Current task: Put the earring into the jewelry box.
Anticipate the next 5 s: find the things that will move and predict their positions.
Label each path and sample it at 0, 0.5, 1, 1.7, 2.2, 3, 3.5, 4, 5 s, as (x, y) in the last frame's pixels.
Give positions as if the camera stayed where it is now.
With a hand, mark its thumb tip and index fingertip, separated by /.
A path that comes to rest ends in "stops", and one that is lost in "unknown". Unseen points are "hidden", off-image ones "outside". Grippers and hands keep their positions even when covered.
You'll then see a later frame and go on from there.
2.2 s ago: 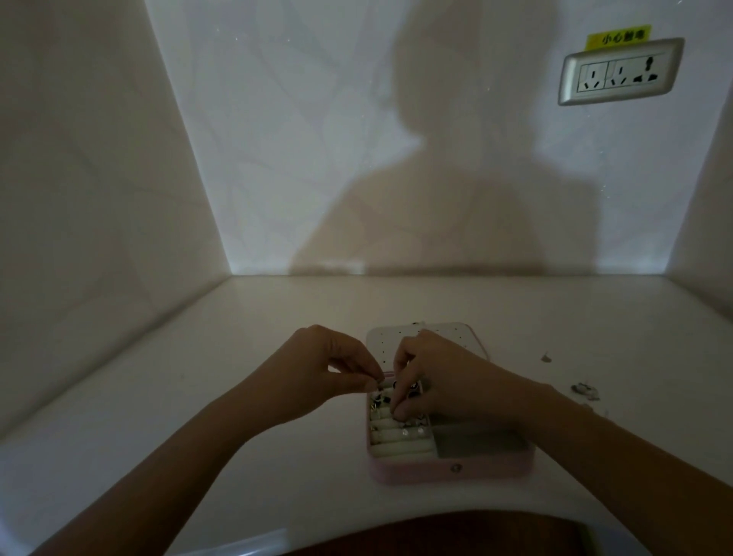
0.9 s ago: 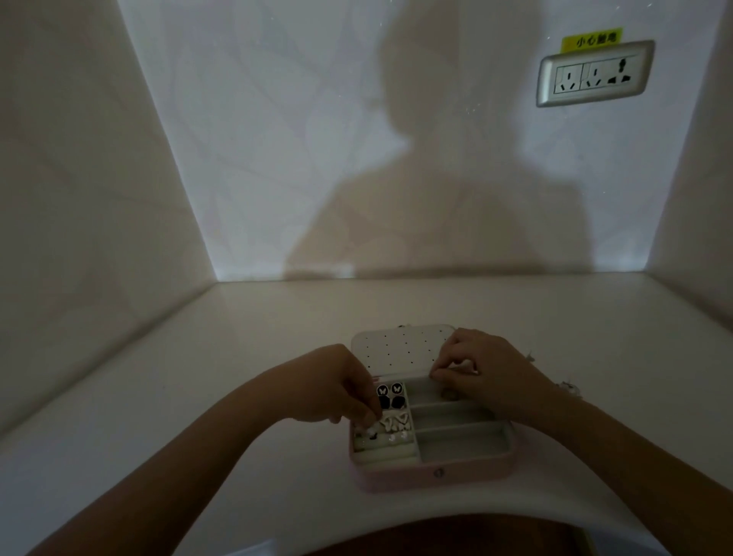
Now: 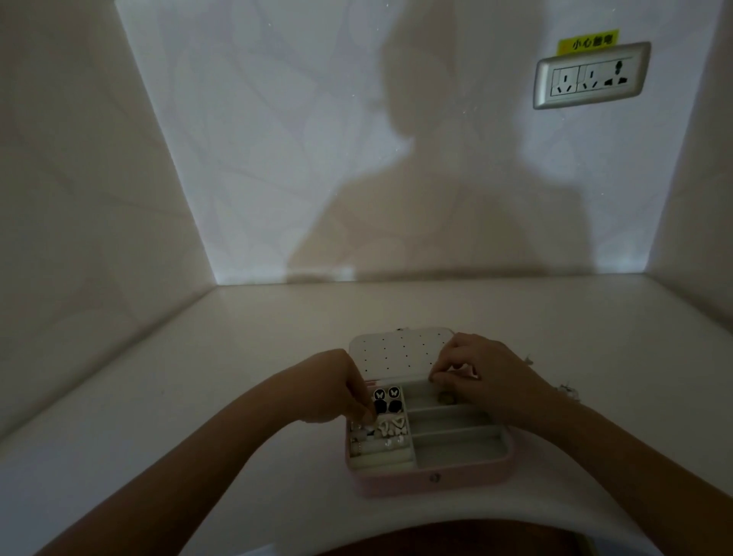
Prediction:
heart-shaped earring: hidden hidden (567, 412) (567, 412) (554, 413) (455, 350) (378, 343) (367, 362) (367, 348)
left hand: (374, 415)/(377, 406) (381, 413)/(377, 401) (474, 352)/(478, 338) (524, 389)/(529, 380) (513, 361)/(518, 357) (457, 353)/(455, 346) (373, 336)/(378, 344) (365, 373)/(369, 359) (359, 348)/(367, 340)
right hand: (431, 373)/(429, 376) (436, 370)/(432, 372) (554, 354)/(527, 353) (558, 399)/(561, 388) (544, 411)/(542, 405) (450, 361)/(462, 358) (378, 351)/(376, 337) (374, 362)/(367, 357) (367, 363)/(368, 351)

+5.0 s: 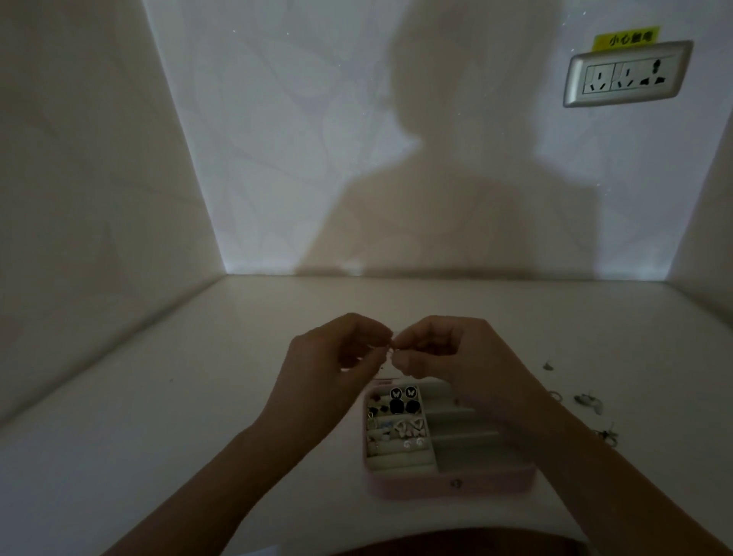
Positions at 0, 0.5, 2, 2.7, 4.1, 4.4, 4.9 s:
heart-shaped earring: (391, 346) (383, 370) (378, 419) (382, 424) hidden hidden hidden
pale blue stone drop earring: (586, 400) (586, 400) (586, 400) (586, 400) (586, 400) (589, 399) (563, 337)
left hand: (382, 345)/(391, 337) (379, 365)/(381, 352) (380, 402)/(384, 401) (392, 411)/(391, 405) (497, 377)/(499, 373) (496, 371)/(499, 372) (495, 371)/(501, 367)
right hand: (390, 362)/(391, 349) (383, 375)/(384, 364) (390, 447)/(377, 442) (392, 440)/(385, 442) (588, 400)/(584, 385) (585, 394)/(583, 391) (568, 336)/(576, 326)

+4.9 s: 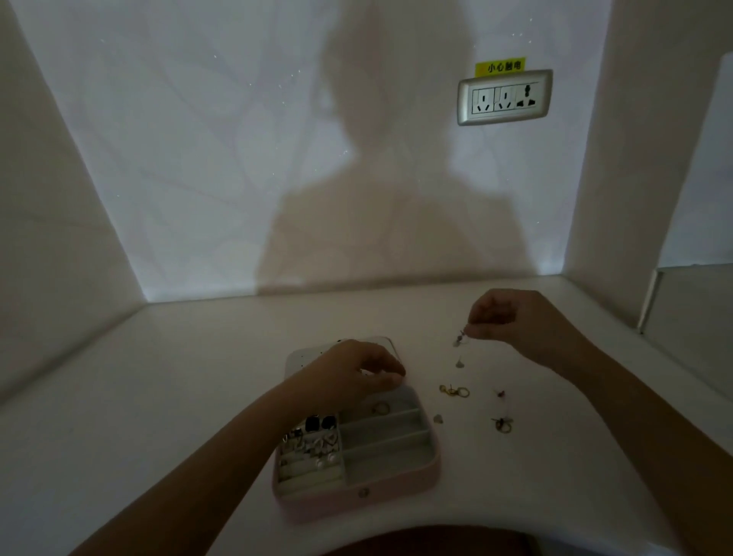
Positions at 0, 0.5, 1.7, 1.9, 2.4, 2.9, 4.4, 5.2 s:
pale blue stone drop earring: (460, 337) (407, 346) (308, 382) (315, 382) (305, 447) (298, 484) (290, 475) (288, 474)
left hand: (403, 376)/(411, 372) (401, 337)/(410, 328) (314, 360)/(315, 360) (320, 365)/(318, 368) (303, 423)/(307, 435) (297, 445)/(293, 463) (302, 444)/(287, 439) (421, 374)/(431, 361)
right hand: (466, 335)/(471, 325) (415, 335)/(423, 323) (313, 381)/(317, 360) (317, 381)/(322, 362) (328, 399)/(326, 384) (343, 375)/(342, 377) (343, 388)/(341, 390) (503, 397)/(492, 381)

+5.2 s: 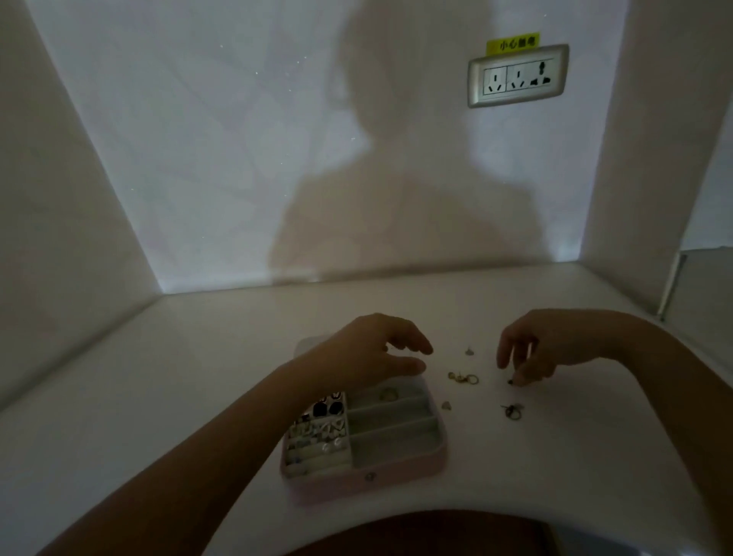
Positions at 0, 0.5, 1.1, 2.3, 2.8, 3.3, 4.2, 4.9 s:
gold hoop earring: (471, 379) (471, 379) (464, 352) (344, 370) (299, 421) (296, 457) (311, 474) (314, 472)
left hand: (427, 360)/(437, 347) (463, 376)/(464, 364) (453, 341)/(458, 342) (347, 353)/(350, 353) (301, 400)/(307, 401) (297, 439)/(305, 434) (318, 453)/(323, 450) (324, 445)/(330, 441)
right hand: (512, 383)/(501, 368) (525, 419)/(520, 397) (493, 407)/(497, 391) (349, 371)/(343, 375) (324, 421)/(311, 417) (361, 446)/(321, 447) (359, 437)/(321, 439) (366, 435)/(328, 436)

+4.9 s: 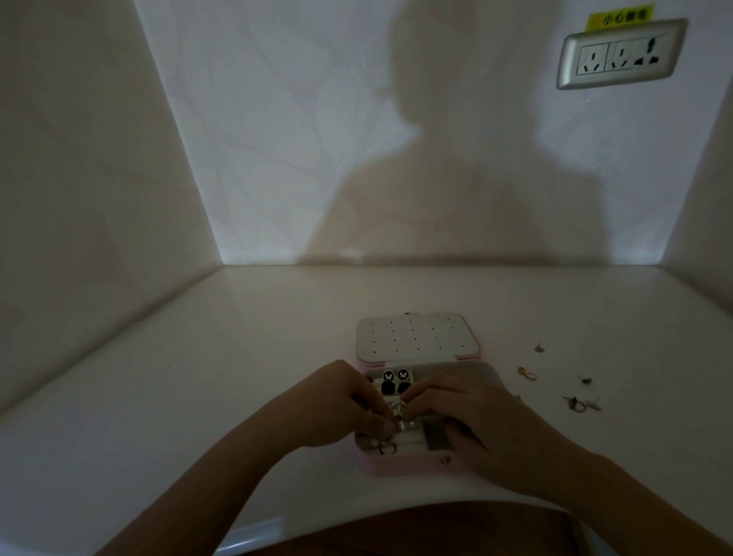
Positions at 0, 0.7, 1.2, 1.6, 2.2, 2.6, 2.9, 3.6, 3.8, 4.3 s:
dark stone hoop earring: (576, 404) (576, 404) (576, 404) (559, 405) (542, 386) (495, 356) (452, 370) (418, 371) (416, 372) (412, 380)
left hand: (398, 422)/(402, 420) (391, 411)/(382, 407) (479, 376)/(493, 376) (462, 375)/(475, 385) (427, 363)/(442, 369) (471, 360)/(479, 345) (454, 387)/(455, 363) (397, 361)/(408, 358) (409, 383)/(424, 366) (407, 388)/(413, 377)
right hand: (444, 419)/(401, 415) (462, 404)/(418, 400) (589, 406)/(577, 390) (557, 417)/(552, 411) (543, 386)/(539, 388) (508, 353)/(503, 352) (455, 371)/(453, 367) (429, 367)/(424, 361) (425, 373)/(420, 362) (416, 386)/(414, 375)

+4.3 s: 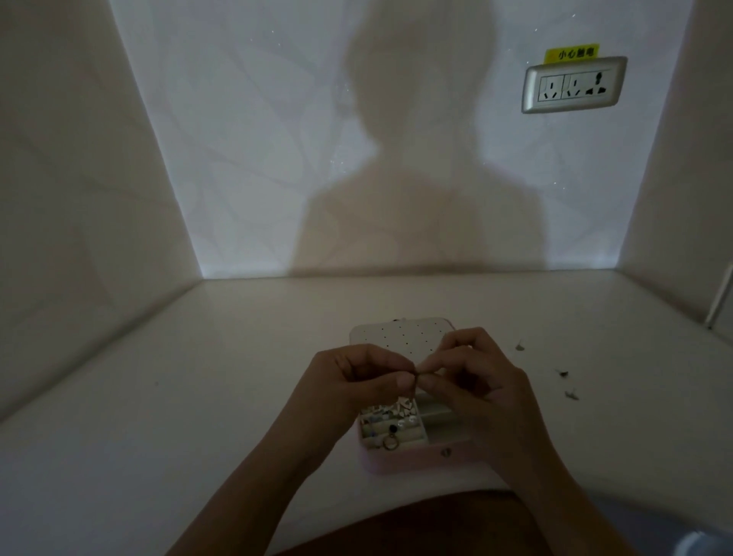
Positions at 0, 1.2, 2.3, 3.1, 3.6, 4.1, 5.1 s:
dark stone hoop earring: (415, 377) (408, 440) (409, 435) (407, 413) hidden hidden (406, 446)
left hand: (413, 384)/(416, 374) (415, 424)/(421, 423) (413, 408)/(408, 405) (410, 405)/(400, 405) (412, 386)/(404, 404) (423, 370)/(428, 397) (407, 430)/(409, 429)
right hand: (422, 381)/(418, 371) (430, 398)/(405, 403) (428, 395)/(405, 401) (435, 397)/(408, 401) (431, 390)/(415, 388) (419, 395)/(410, 382) (424, 407)/(419, 409)

